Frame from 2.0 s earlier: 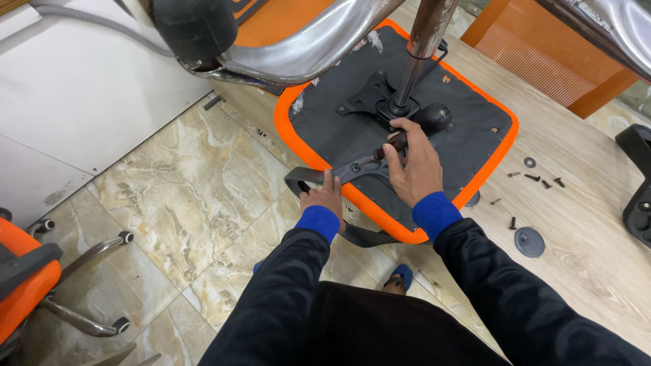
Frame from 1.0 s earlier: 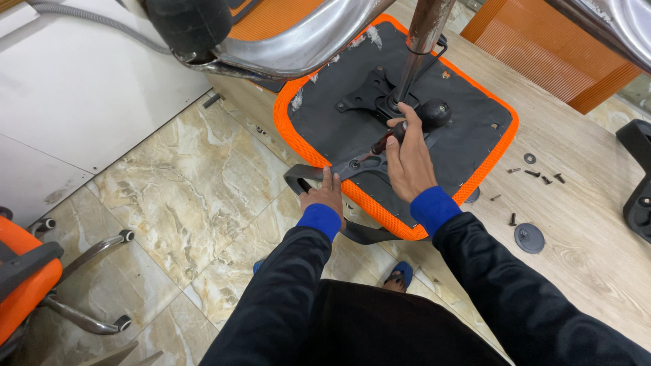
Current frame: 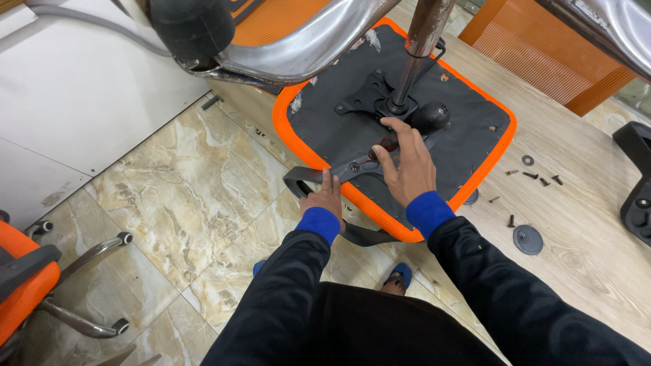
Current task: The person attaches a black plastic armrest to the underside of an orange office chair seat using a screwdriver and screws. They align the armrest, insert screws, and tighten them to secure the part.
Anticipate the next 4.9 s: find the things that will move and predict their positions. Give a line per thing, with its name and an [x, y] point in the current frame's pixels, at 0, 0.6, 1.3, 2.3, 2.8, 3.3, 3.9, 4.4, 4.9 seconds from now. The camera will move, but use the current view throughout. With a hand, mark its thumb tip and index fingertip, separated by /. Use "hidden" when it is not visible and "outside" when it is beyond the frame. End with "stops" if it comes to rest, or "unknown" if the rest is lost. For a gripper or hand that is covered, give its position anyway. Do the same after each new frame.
screwdriver with dark red handle: [384, 148] [385, 149] [381, 149] [379, 147] [378, 144] [377, 140] [387, 153] [392, 166] [381, 153]
right hand: [378, 149]/[386, 122] [390, 145]/[398, 121] [383, 153]/[390, 126] [373, 150]/[381, 131] [376, 143]/[380, 127] [373, 137]/[385, 122] [380, 161]/[395, 154] [384, 172]/[400, 164] [386, 158]/[387, 151]

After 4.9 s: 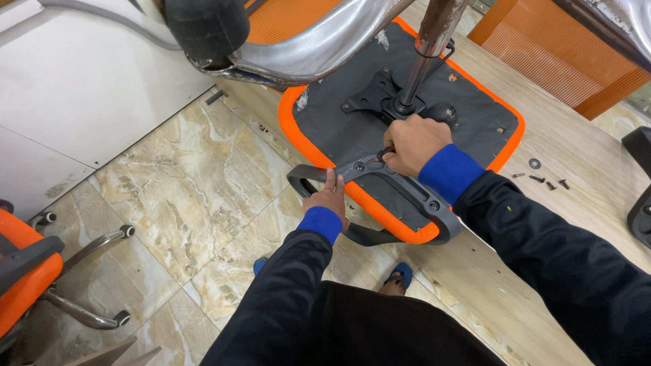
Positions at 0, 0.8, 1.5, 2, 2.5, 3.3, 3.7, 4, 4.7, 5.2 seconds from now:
screwdriver with dark red handle: [387, 154] [381, 146] [378, 145] [377, 138] [377, 144] [374, 148] [381, 143] [375, 145] [383, 143] [377, 150]
right hand: [392, 159]/[393, 151] [382, 149]/[392, 136] [380, 142]/[387, 129] [380, 147]/[377, 133] [378, 139]/[389, 128] [374, 152]/[385, 140] [379, 148]/[387, 131] [377, 150]/[381, 137] [391, 148]/[388, 130] [377, 153]/[391, 142]

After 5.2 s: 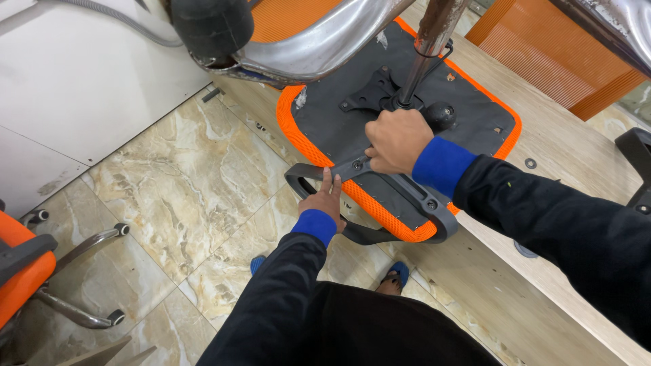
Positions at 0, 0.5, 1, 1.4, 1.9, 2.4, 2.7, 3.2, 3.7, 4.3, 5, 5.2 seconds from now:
screwdriver with dark red handle: [375, 153] [391, 142] [374, 152] [380, 145] [380, 146] [373, 142] [358, 141] [345, 132] [339, 126] [345, 127] [356, 140] [348, 155]
black plastic armrest: [353, 171] [353, 170] [353, 170] [354, 172] [356, 171] [326, 177] stops
left hand: [340, 229]/[335, 175] [342, 230]/[335, 175] [344, 230]/[336, 176] [344, 230]/[335, 177] [348, 223]/[338, 175] [373, 154]/[367, 149] [366, 153]/[358, 145] [363, 147]/[351, 132] [350, 134]/[338, 110] [349, 139]/[350, 109] [359, 151]/[353, 147] [353, 156]/[350, 146]
right hand: [375, 156]/[389, 145] [399, 150]/[401, 135] [372, 151]/[385, 141] [381, 144]/[384, 130] [374, 103]/[374, 129] [350, 120]/[350, 133] [335, 117]/[338, 140] [324, 107]/[341, 137] [337, 72]/[339, 111] [340, 72]/[342, 116] [356, 91]/[373, 128] [353, 101]/[359, 140]

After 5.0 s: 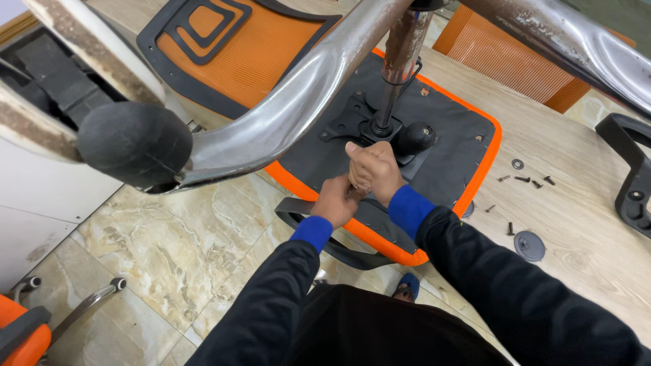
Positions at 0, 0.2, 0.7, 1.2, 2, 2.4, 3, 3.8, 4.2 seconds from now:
screwdriver with dark red handle: [359, 185] [354, 203] [383, 188] [388, 190] [400, 211] [402, 221] [453, 183] [444, 183] [423, 185]
black plastic armrest: [331, 211] [331, 211] [356, 208] [359, 206] [360, 204] [358, 203] [358, 201] [365, 203] [367, 202]
left hand: [363, 192]/[355, 187] [358, 201]/[354, 191] [378, 203]/[370, 192] [363, 245]/[343, 207] [357, 254]/[331, 214] [356, 252]/[330, 213] [357, 250]/[343, 211] [385, 250]/[378, 205] [384, 249]/[377, 203]
right hand: [352, 144]/[375, 176] [350, 153]/[362, 190] [372, 152]/[382, 186] [384, 195]/[388, 179] [398, 216]/[390, 196] [404, 233]/[400, 217] [448, 190]/[458, 173] [443, 192]/[447, 178] [428, 194]/[432, 182]

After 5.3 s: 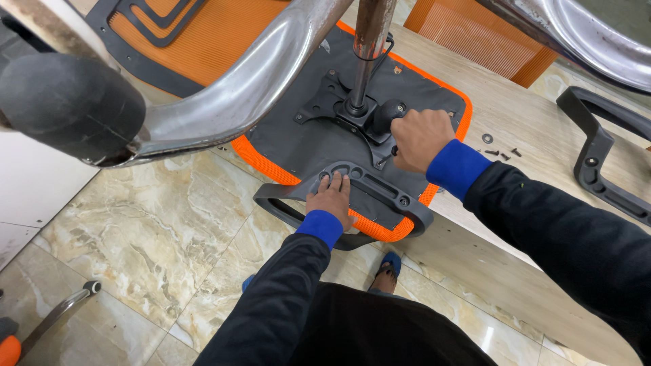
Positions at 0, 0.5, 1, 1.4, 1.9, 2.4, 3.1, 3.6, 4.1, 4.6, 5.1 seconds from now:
screwdriver with dark red handle: [396, 150] [394, 146] [401, 149] [398, 154] [394, 149] [394, 146] [398, 151] [426, 175] [479, 191] [538, 213] [554, 221]
black plastic armrest: [336, 179] [335, 179] [335, 177] [337, 178] [337, 179] [337, 179] [338, 180] [337, 180] [338, 182] [318, 184] [318, 184]
left hand: [353, 221]/[345, 175] [352, 222]/[345, 175] [351, 224]/[343, 175] [352, 227]/[343, 177] [351, 226]/[343, 178] [350, 226]/[342, 178] [346, 227]/[344, 178] [349, 227]/[343, 178] [403, 211]/[385, 168] [458, 209]/[448, 163] [467, 217]/[458, 172]
right hand: [408, 152]/[413, 142] [407, 137]/[411, 135] [412, 143]/[415, 149] [407, 147]/[417, 134] [400, 145]/[405, 151] [400, 148]/[402, 140] [408, 146]/[418, 146] [430, 175]/[440, 193] [472, 199]/[474, 200] [524, 221]/[533, 227] [535, 232]/[559, 232]

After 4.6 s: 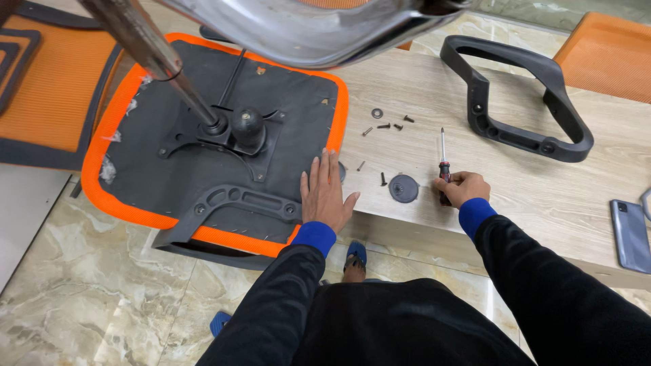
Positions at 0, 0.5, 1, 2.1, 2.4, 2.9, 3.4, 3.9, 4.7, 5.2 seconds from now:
screwdriver with dark red handle: [445, 171] [462, 175] [468, 167] hidden hidden hidden hidden hidden hidden hidden
orange office chair seat with chrome base: [216, 142] [216, 142] [216, 142] [212, 161] [220, 150] [215, 139] [214, 140] [209, 138] [221, 158] [220, 172]
black plastic armrest: [224, 203] [224, 203] [224, 203] [213, 211] [223, 206] [240, 191] [237, 191] [199, 177] [190, 178] [184, 181]
left hand: [355, 194]/[331, 151] [368, 199]/[346, 156] [335, 225]/[302, 187] [208, 242]/[150, 243] [208, 232]/[177, 251] [194, 203]/[207, 220] [187, 201]/[199, 212] [129, 183]/[138, 181] [144, 207]/[111, 188] [137, 219]/[98, 199]
right hand: [436, 182]/[448, 184] [449, 190]/[473, 182] [431, 189]/[440, 176] [261, 138]/[269, 126] [212, 122]/[225, 93] [124, 69]/[131, 48] [125, 57]/[124, 45] [129, 31]/[137, 16] [151, 40]/[176, 34] [156, 59]/[166, 63]

